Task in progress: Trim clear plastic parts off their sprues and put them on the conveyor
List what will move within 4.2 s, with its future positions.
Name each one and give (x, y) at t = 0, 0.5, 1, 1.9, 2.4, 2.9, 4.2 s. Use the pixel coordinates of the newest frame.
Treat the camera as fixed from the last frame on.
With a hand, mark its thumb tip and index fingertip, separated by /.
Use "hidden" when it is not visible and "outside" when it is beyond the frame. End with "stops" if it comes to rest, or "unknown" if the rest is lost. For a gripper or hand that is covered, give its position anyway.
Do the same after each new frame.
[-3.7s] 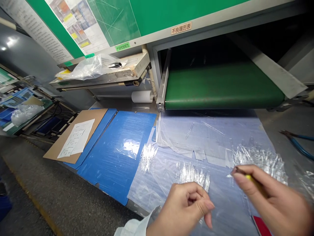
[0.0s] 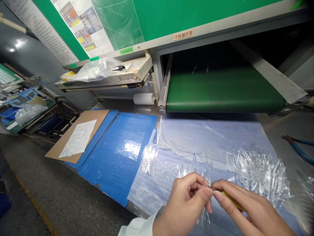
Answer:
yellow utility knife: hidden hidden hidden (247, 141) (223, 159) hidden (263, 184)
clear plastic part: (208, 186) (208, 186) (207, 193) (148, 156) hidden hidden hidden
clear plastic part: (215, 131) (215, 131) (215, 131) (210, 128) (190, 141) (195, 172) (222, 173)
left hand: (215, 188)/(211, 196) (214, 187)/(211, 196) (214, 191)/(208, 203) (149, 154)/(147, 156) (168, 163)/(171, 162) (202, 172)/(202, 173) (210, 185)/(213, 183)

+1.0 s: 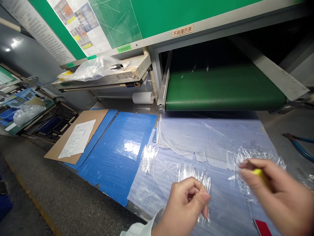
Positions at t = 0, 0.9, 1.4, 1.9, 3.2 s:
yellow utility knife: hidden (247, 140) (224, 159) hidden (264, 184)
clear plastic part: (207, 195) (147, 156) hidden hidden hidden
clear plastic part: (214, 129) (210, 127) (190, 141) (195, 174) (223, 174)
left hand: (214, 192)/(208, 204) (148, 154)/(146, 156) (167, 163)/(171, 162) (202, 173)/(202, 173) (210, 186)/(214, 184)

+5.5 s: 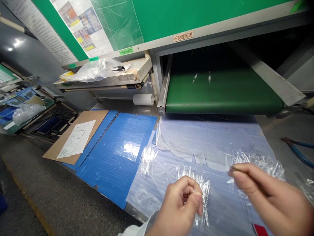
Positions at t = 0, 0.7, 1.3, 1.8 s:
yellow utility knife: hidden (227, 194) (238, 129) hidden
clear plastic part: (202, 191) (204, 183) (150, 158) hidden
left hand: (204, 191)/(202, 200) (212, 204)/(208, 206) (147, 157)/(149, 161) (162, 161)/(167, 161)
right hand: (237, 175)/(233, 176) (203, 187)/(213, 199) (210, 124)/(212, 124) unknown

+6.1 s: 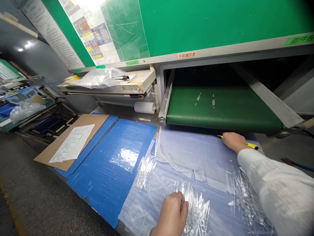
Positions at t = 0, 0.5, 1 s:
yellow utility knife: (246, 144) (244, 142) (238, 140)
left hand: (185, 203)/(185, 209) (189, 206)/(193, 208) (190, 219)/(190, 216)
right hand: (220, 138)/(220, 136) (216, 136)/(217, 132) (206, 137)/(206, 133)

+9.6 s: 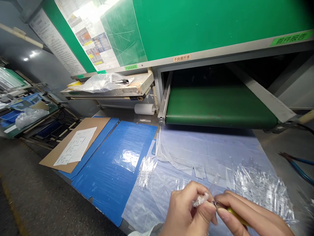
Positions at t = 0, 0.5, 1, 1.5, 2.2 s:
yellow utility knife: hidden hidden hidden (222, 207) (228, 210)
ridged clear plastic part: (211, 200) (216, 194) (218, 205) (208, 205) hidden
ridged clear plastic part: (199, 201) (203, 207) (201, 204) (187, 199) (210, 219)
left hand: (218, 201)/(212, 208) (218, 204)/(211, 215) (221, 206)/(213, 208) (189, 181)/(195, 193) (208, 200)/(223, 222)

